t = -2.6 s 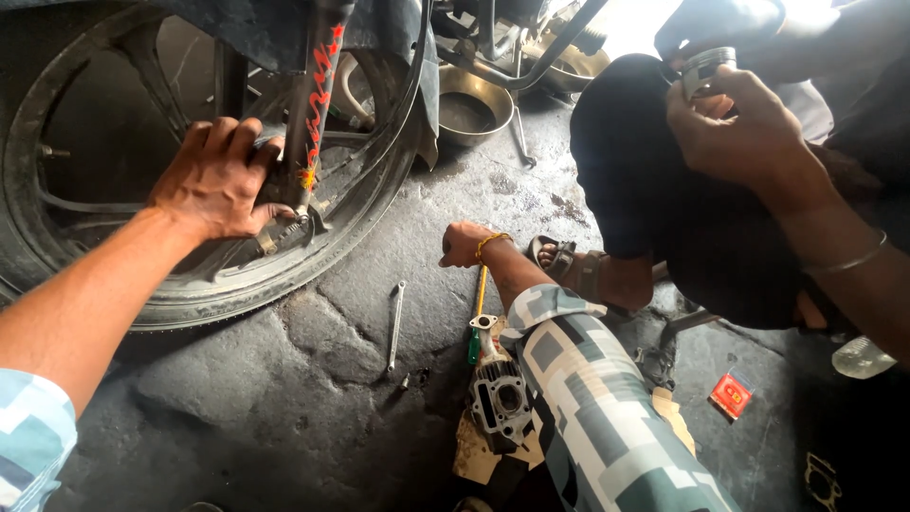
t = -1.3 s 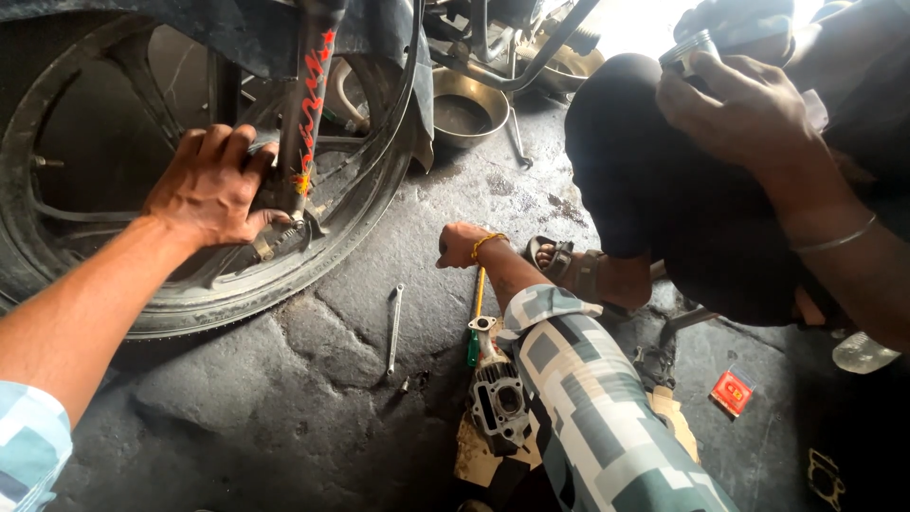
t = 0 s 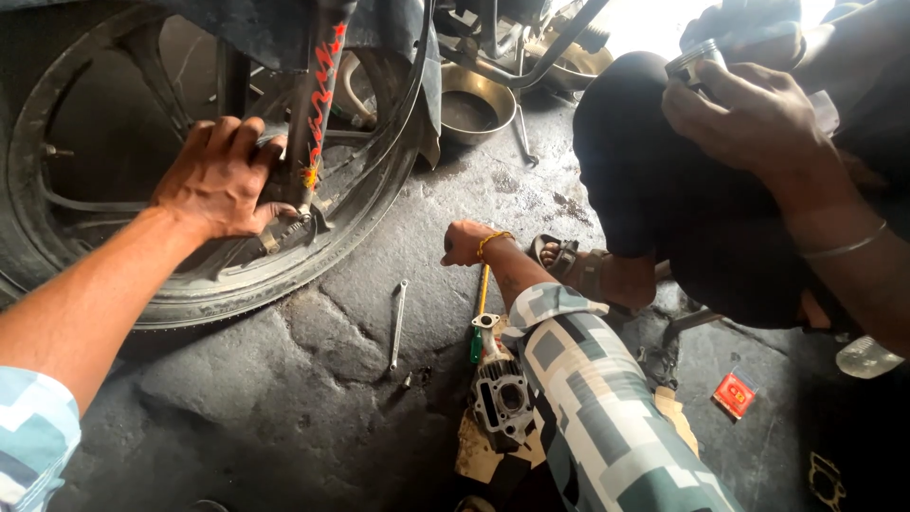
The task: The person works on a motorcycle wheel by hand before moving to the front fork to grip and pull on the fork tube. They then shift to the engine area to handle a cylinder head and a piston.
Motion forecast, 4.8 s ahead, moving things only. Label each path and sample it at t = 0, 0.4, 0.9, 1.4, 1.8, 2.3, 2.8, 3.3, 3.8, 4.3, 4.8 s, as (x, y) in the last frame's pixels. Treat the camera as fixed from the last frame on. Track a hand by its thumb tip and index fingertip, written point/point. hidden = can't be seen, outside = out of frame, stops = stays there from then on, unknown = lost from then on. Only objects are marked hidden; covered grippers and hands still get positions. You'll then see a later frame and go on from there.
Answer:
right hand: (444, 264)/(452, 257) (444, 263)/(451, 256) (443, 263)/(451, 255) (442, 263)/(451, 256) (443, 263)/(450, 256) (443, 263)/(451, 256) (442, 262)/(449, 255) (442, 263)/(449, 256) (426, 253)/(429, 241) (426, 251)/(429, 239) (442, 264)/(445, 252)

